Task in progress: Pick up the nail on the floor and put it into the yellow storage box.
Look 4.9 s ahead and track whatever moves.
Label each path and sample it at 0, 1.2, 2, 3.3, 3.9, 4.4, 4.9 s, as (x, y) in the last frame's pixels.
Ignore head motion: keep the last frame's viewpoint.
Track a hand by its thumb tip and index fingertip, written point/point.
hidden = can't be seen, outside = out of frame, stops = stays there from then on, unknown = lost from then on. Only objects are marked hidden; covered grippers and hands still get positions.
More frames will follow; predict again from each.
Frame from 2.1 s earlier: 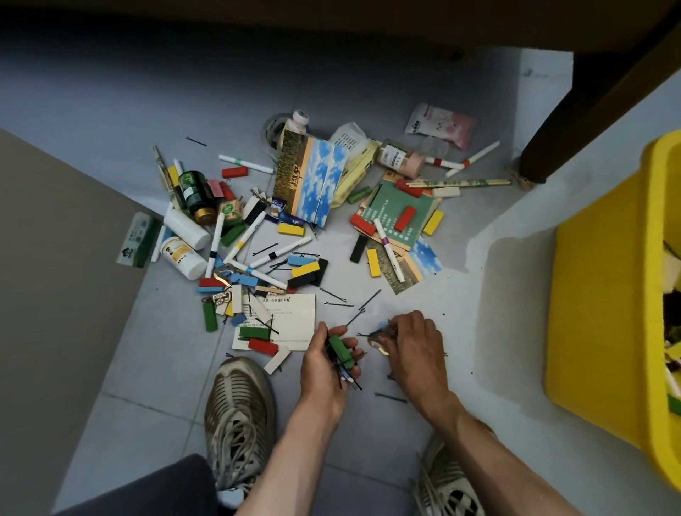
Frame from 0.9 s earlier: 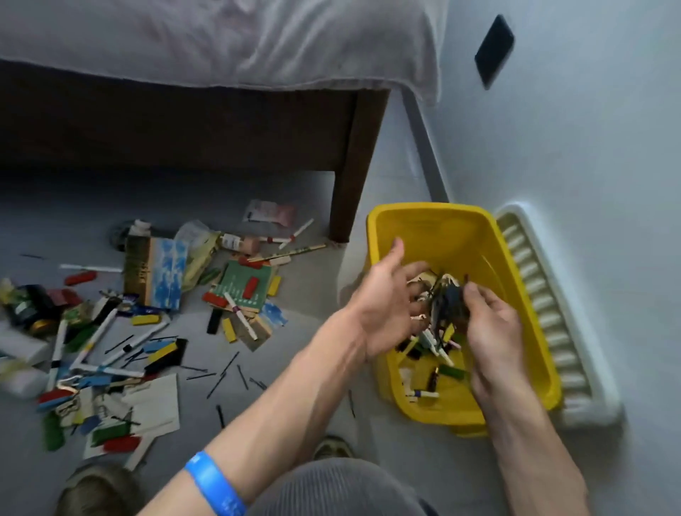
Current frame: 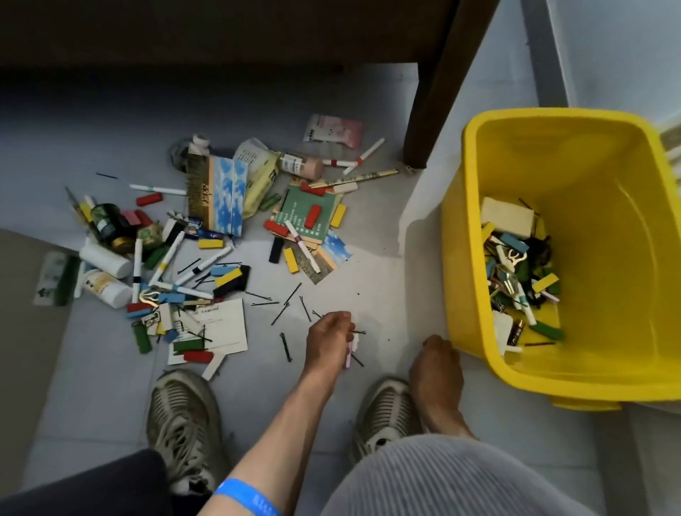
pink hair clip: (350, 350) (329, 348) hidden (303, 330) (251, 355) (256, 366) (252, 376)
left hand: (344, 317)/(354, 321) (292, 354)/(295, 333) (282, 344)/(284, 340) (267, 316)/(291, 320) (232, 326)/(248, 327) (240, 334)/(252, 339) (239, 343)/(250, 347)
right hand: (430, 357)/(427, 351) (326, 356)/(329, 337) (333, 343)/(330, 346) (279, 324)/(284, 331) (253, 303)/(260, 290) (317, 319)/(319, 319) (331, 363)/(338, 359)

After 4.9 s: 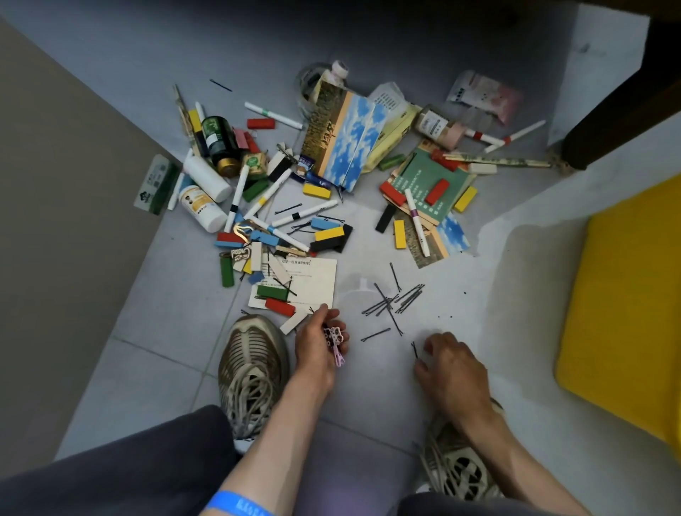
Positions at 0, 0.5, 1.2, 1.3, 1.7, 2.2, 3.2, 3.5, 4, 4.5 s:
pink hair clip: (334, 345) (338, 338) (334, 343) (333, 344) (331, 347) (342, 332) (350, 324) (351, 325) (331, 332) hidden
bunch of black nail-like pins: (394, 301) (377, 301) (367, 300) (368, 306) (368, 306) (368, 306) (356, 296) (338, 314) (315, 321) (332, 307)
left hand: (329, 307)/(341, 315) (330, 302)/(344, 310) (350, 316)/(362, 315) (350, 317)/(360, 314) (326, 314)/(336, 311) (344, 303)/(353, 300) (332, 285)/(357, 291) (338, 288)/(355, 295) (315, 294)/(332, 303) (326, 283)/(351, 292)
right hand: (421, 358)/(427, 355) (400, 283)/(406, 269) (386, 318)/(391, 296) (390, 315)/(402, 297) (350, 262)/(355, 260) (392, 300)/(396, 304) (360, 306)/(358, 309) (383, 287)/(381, 286) (381, 309)/(375, 305) (342, 317)/(347, 325)

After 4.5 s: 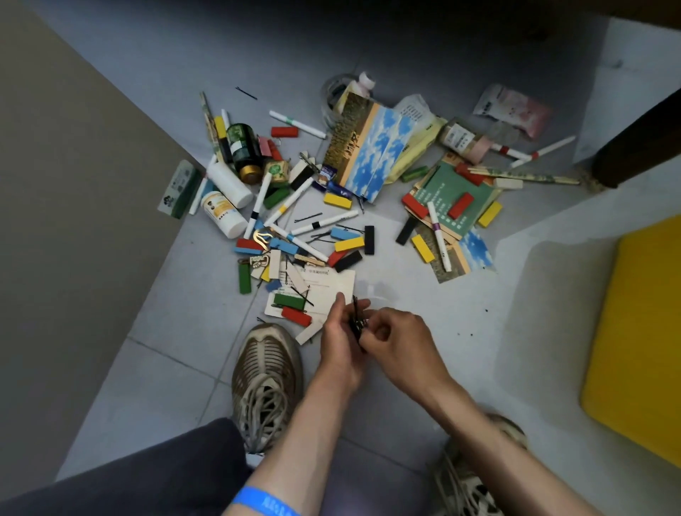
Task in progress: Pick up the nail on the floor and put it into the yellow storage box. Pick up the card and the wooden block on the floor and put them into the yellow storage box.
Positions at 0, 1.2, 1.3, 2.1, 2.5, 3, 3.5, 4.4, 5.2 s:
bunch of black nail-like pins: (356, 323) (327, 339) (334, 336) hidden hidden hidden hidden hidden hidden
white marker with purple band: (438, 236) (438, 236) (438, 236) (438, 236) (438, 236) (438, 236) (443, 225) (448, 196) (495, 200)
yellow wooden block: (422, 248) (422, 248) (422, 248) (422, 248) (422, 248) (422, 248) (422, 248) (399, 238) hidden
yellow wooden block: (490, 214) (490, 214) (490, 214) (490, 214) (490, 214) (490, 214) (490, 214) hidden (489, 195)
left hand: (345, 295)/(371, 306) (321, 306)/(341, 313) (330, 296)/(351, 303) outside (592, 227)/(605, 236) (419, 237)/(417, 223) (413, 237)/(407, 212) (409, 233)/(407, 236) (433, 191)/(416, 197)
right hand: (362, 332)/(367, 340) (387, 348)/(392, 346) (399, 330)/(406, 336) outside outside (472, 257)/(469, 245) (446, 234)/(450, 231) (457, 205)/(455, 188) (483, 195)/(477, 204)

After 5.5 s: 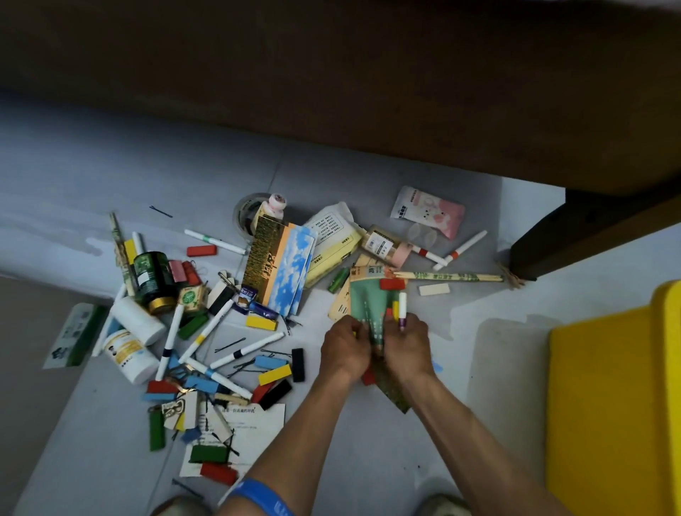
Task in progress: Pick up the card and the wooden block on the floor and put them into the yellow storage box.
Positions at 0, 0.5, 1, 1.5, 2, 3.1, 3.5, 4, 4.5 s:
green card stack: (371, 301) (359, 297) (571, 307) outside outside hidden hidden hidden hidden
sky and field postcard: (398, 387) (398, 387) (398, 387) (398, 387) (398, 387) outside outside outside hidden
white marker with purple band: (402, 311) (382, 339) (639, 433) outside hidden hidden hidden hidden hidden
yellow wooden block: (396, 310) (379, 318) (654, 395) hidden hidden hidden hidden hidden hidden
red wooden block: hidden (371, 336) (609, 418) hidden hidden hidden hidden hidden hidden
red wooden block: (368, 377) (368, 377) (368, 377) (368, 377) hidden outside hidden hidden hidden
red wooden block: (393, 284) (406, 297) (406, 297) (406, 297) (406, 297) (406, 297) (406, 297) (410, 295) (386, 332)
left hand: (363, 318)/(364, 332) (357, 318)/(374, 331) (645, 404)/(646, 431) outside (418, 375)/(416, 365) outside (598, 409)/(571, 348) (403, 303)/(409, 286) (389, 315)/(400, 310)
right hand: (389, 313)/(387, 323) (372, 327)/(361, 327) (662, 425)/(625, 396) outside (467, 393)/(458, 379) outside (662, 505)/(666, 455) (440, 309)/(432, 281) (433, 299)/(443, 297)

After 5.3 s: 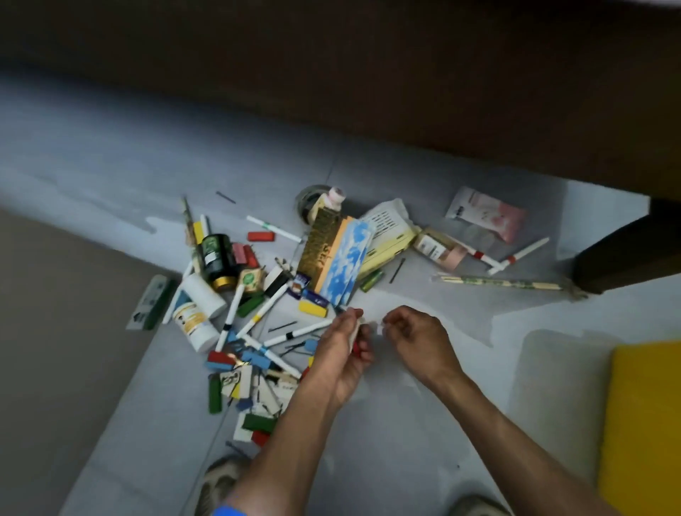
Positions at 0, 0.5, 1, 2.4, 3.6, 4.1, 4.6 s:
black wooden block: (343, 351) (342, 351) (284, 396) hidden (223, 456) (186, 472) hidden
yellow wooden block: (323, 359) (323, 359) (314, 364) (255, 472) (237, 434) (198, 449) hidden
blue wooden block: (318, 347) (318, 347) (311, 347) hidden (225, 438) (187, 454) hidden
black wooden block: (321, 378) (321, 378) (317, 381) (266, 459) (244, 416) (209, 435) (210, 445)
red wooden block: (309, 373) (309, 373) (309, 373) (309, 373) (234, 452) (208, 470) hidden
white wooden block: hidden hidden hidden hidden hidden (252, 479) (173, 477)
red wooden block: (260, 438) hidden hidden hidden hidden (266, 439) (212, 476)
green wooden block: (259, 423) (259, 423) (259, 423) (259, 423) (259, 423) (259, 423) (237, 430)
left hand: (357, 312)/(362, 317) (274, 370)/(278, 378) (288, 381)/(291, 370) (254, 446)/(246, 439) (206, 415)/(234, 411) (164, 436)/(199, 421) (187, 439)/(197, 427)
right hand: (388, 328)/(384, 324) (332, 358)/(339, 335) (323, 370)/(309, 347) (323, 434)/(314, 436) (198, 478)/(218, 449) (267, 477)/(257, 452) (230, 441)/(235, 434)

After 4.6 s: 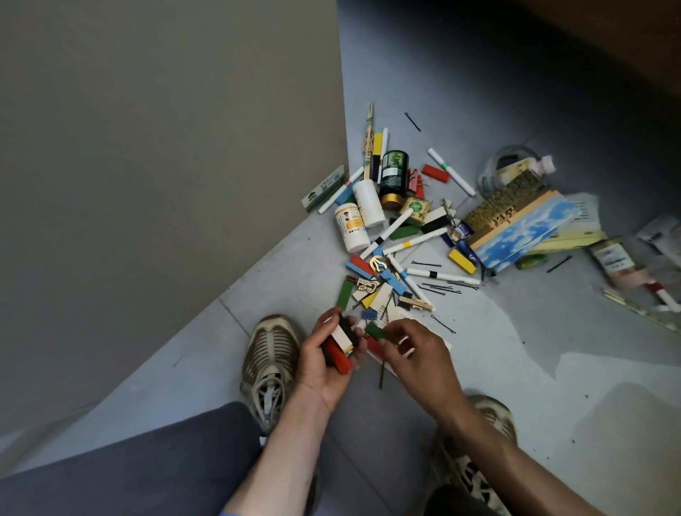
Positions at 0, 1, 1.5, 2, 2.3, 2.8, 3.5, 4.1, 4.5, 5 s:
black wooden block: (348, 331) (354, 317) (359, 310) (338, 312) (334, 311) hidden hidden hidden hidden hidden
white wooden block: (342, 339) (347, 321) (353, 314) (332, 316) (327, 315) hidden hidden hidden hidden hidden
red wooden block: (337, 356) (331, 342) hidden hidden hidden hidden hidden hidden hidden hidden
green wooden block: (375, 331) (340, 332) (345, 322) (327, 325) (323, 323) hidden hidden hidden hidden hidden
white wooden block: (396, 320) (403, 314) (336, 333) (320, 334) (318, 333) hidden hidden hidden hidden hidden
white wooden block: (381, 298) (381, 298) (373, 297) (366, 295) (362, 295) (342, 305) (328, 306) (326, 306) (329, 301) hidden
yellow wooden block: (369, 299) (369, 299) (369, 299) (353, 312) (344, 319) (327, 332) (316, 333) (313, 333) (315, 329) (443, 256)
green wooden block: (345, 293) (345, 293) (345, 293) (345, 293) (345, 293) (345, 293) (345, 293) (360, 270) (370, 254) (455, 215)
blue wooden block: (358, 270) (358, 270) (358, 270) (358, 270) (358, 270) (358, 270) (358, 270) (360, 262) (361, 256) (442, 224)
left hand: (342, 316)/(348, 311) (342, 304)/(352, 300) (339, 291)/(356, 295) (326, 297)/(338, 297) (315, 292)/(331, 295) (324, 292)/(335, 293) (311, 296)/(321, 293) (308, 296)/(318, 292) (313, 292)/(322, 289) (415, 199)/(429, 192)
right hand: (378, 336)/(380, 333) (393, 320)/(402, 306) (375, 303)/(370, 297) (374, 315)/(371, 300) (362, 304)/(366, 295) (361, 289)/(353, 276) (357, 286)/(352, 280) (370, 295)/(363, 263) (364, 265)/(360, 252) (456, 224)/(441, 199)

